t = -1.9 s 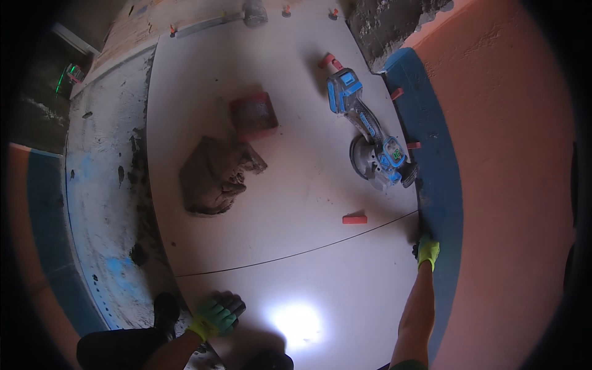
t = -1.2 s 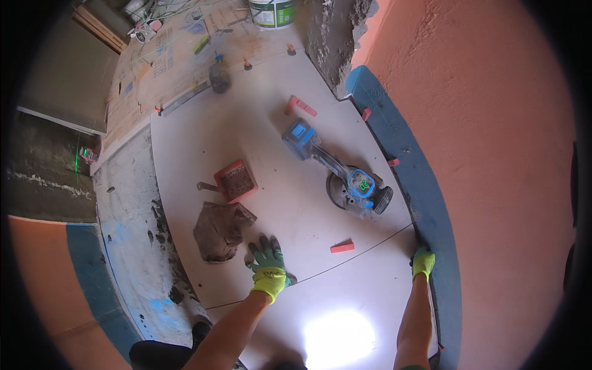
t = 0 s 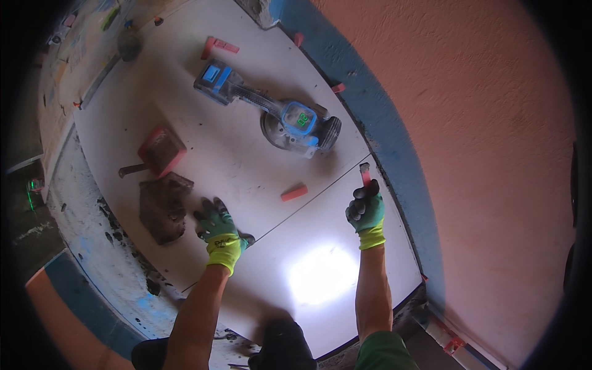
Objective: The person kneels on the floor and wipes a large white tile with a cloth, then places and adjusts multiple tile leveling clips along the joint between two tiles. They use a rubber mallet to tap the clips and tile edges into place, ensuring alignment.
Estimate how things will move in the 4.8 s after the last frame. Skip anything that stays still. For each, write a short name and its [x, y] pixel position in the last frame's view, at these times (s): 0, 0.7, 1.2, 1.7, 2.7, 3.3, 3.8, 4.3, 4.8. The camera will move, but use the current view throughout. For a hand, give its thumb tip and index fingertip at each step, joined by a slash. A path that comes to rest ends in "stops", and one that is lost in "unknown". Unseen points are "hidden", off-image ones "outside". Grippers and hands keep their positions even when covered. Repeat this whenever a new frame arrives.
red wedge with dark tip: [365, 174] hidden hidden [233, 58] [322, 169] stops
red plastic wedge: [207, 48] [207, 48] [212, 57] [219, 71] hidden hidden hidden [388, 184] [388, 184]
left hand: [251, 239]/[214, 199] [261, 239]/[226, 204] [265, 239]/[232, 205] [262, 239]/[229, 204] [250, 240]/[213, 200] [252, 241]/[215, 200] [253, 240]/[216, 199] [259, 235]/[245, 217] [249, 276]/[239, 263]
right hand: [376, 182]/[363, 193] [257, 40]/[253, 36] [212, 52]/[216, 45] [219, 68]/[214, 45] [393, 185]/[385, 182] [388, 182]/[382, 187] [391, 181]/[386, 188] [384, 183]/[379, 195] [332, 244]/[332, 259]

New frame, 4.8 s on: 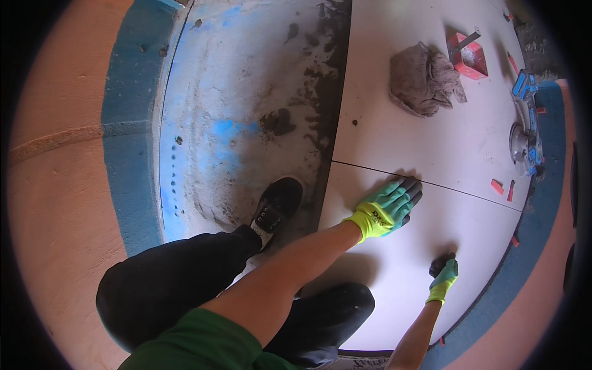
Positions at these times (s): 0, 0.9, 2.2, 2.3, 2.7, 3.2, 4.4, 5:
brown-grey cloth: [423, 80] [423, 80] [423, 80] [423, 80] [423, 80] [423, 80] [441, 116] [451, 235]
left hand: [406, 216]/[416, 196] [389, 193]/[399, 177] [368, 181]/[391, 160] [373, 187]/[393, 163] [449, 207]/[465, 192] [467, 201]/[479, 192] [422, 133]/[446, 117] [454, 234]/[465, 226]
right hand: [454, 251]/[446, 263] [437, 294]/[427, 294] [430, 338]/[428, 337] [432, 335]/[428, 336] [414, 283]/[429, 287] [446, 212]/[464, 220] [440, 217]/[457, 222] [456, 237]/[461, 228]

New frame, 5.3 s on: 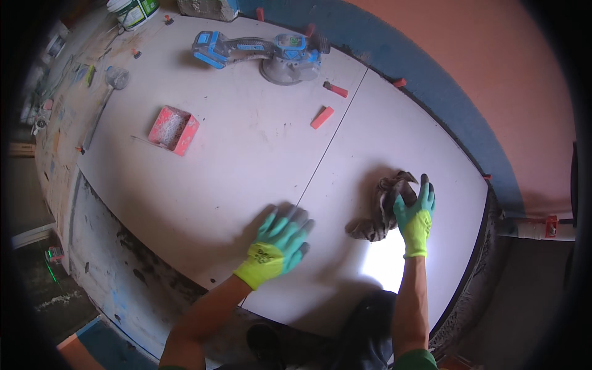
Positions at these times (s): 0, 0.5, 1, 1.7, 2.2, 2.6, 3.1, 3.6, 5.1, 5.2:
brown-grey cloth: [386, 203] [307, 207] [248, 340] [365, 123] [367, 111] [409, 138] [459, 186] [463, 202] hidden hidden
left hand: [303, 240]/[311, 217] [208, 223]/[202, 206] [181, 242]/[173, 226] [341, 172]/[346, 150] [333, 182]/[338, 157] [328, 178]/[333, 153] [311, 174]/[318, 149] [308, 173]/[315, 147] [145, 142]/[135, 132] [146, 143]/[136, 133]
right hand: [395, 199]/[421, 179] [306, 201]/[307, 185] [266, 334]/[253, 320] [363, 112]/[369, 102] [365, 96]/[367, 84] [412, 133]/[414, 120] [463, 182]/[467, 173] [472, 195]/[473, 199] [207, 96]/[217, 103] [202, 82]/[213, 80]

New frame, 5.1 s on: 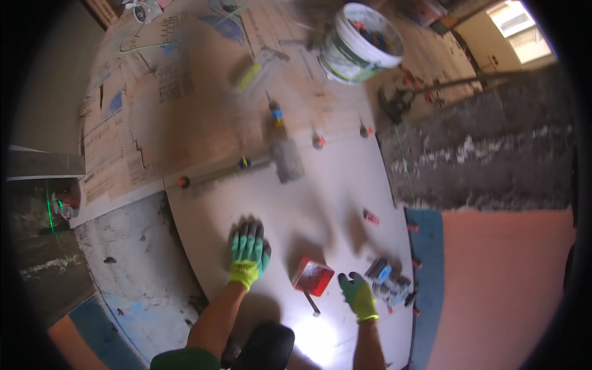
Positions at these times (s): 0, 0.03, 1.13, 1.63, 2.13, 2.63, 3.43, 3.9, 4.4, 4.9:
white and green bucket: [360, 44] [360, 44] [366, 82] [369, 91] [371, 95] [369, 91] hidden hidden hidden hidden
bunch of tile leveling clips: hidden hidden hidden hidden hidden [380, 88] [406, 319] [344, 310] [328, 335] [328, 335]
orange and black leveling clip: hidden hidden hidden hidden hidden hidden hidden hidden [302, 363] [274, 350]
left hand: [266, 245]/[262, 226] [266, 245]/[261, 227] [265, 255]/[261, 235] [266, 257]/[262, 239] [269, 255]/[265, 238] [269, 257]/[264, 239] [259, 237]/[259, 220] [252, 279]/[258, 272] [283, 361]/[286, 355] [266, 353]/[269, 349]
right hand: [341, 274]/[339, 274] [348, 264]/[352, 260] [368, 95]/[363, 90] [359, 81]/[354, 72] [363, 86]/[362, 77] [375, 85]/[372, 77] [419, 308]/[427, 294] [357, 307]/[359, 298] [307, 369]/[310, 356] [308, 361]/[308, 353]

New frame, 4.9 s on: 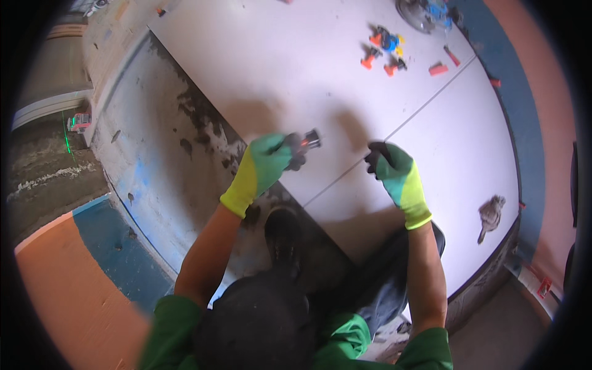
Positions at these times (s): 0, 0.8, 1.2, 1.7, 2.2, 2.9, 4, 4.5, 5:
orange and black leveling clip: [308, 142] [268, 82] [267, 81] [269, 78] [269, 74] [236, 135] [256, 189] [346, 247] [345, 228]
left hand: [293, 146]/[301, 145] [259, 97]/[257, 93] [261, 97]/[258, 92] [263, 93]/[259, 89] [263, 91]/[261, 83] [232, 157]/[231, 149] [247, 219]/[247, 203] [332, 253]/[331, 248] [340, 237]/[336, 239]
right hand: [378, 159]/[372, 148] outside/[304, 1] [318, 5]/[323, 4] outside [331, 67]/[330, 74] [333, 185]/[338, 185] [346, 183]/[356, 192] [351, 163]/[361, 174] [430, 126]/[430, 116]

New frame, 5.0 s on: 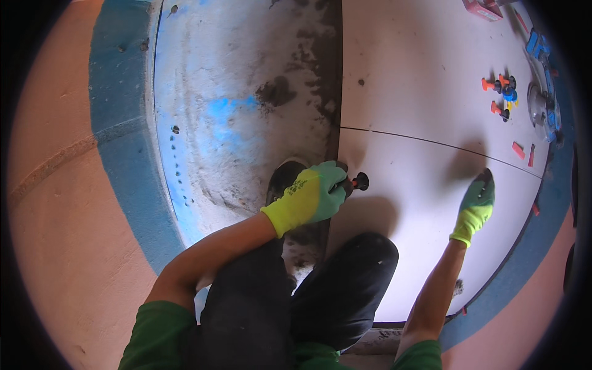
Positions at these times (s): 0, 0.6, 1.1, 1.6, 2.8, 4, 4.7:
orange and black leveling clip: [356, 182] [363, 184] [366, 184] [363, 183] [344, 186] [341, 180] hidden
orange and black leveling clip: [490, 85] [490, 85] [490, 85] [490, 85] [490, 85] [488, 92] [353, 197]
left hand: [345, 186]/[339, 185] [351, 189]/[350, 175] [353, 188]/[353, 175] [336, 188]/[351, 183] [322, 188]/[335, 174] [336, 178]/[348, 182] [327, 196]/[340, 191]
right hand: [481, 177]/[485, 171] [491, 184]/[502, 180] [498, 184]/[507, 182] [380, 207]/[382, 156] [359, 195]/[357, 177] [494, 92]/[498, 86] [365, 192]/[360, 192]

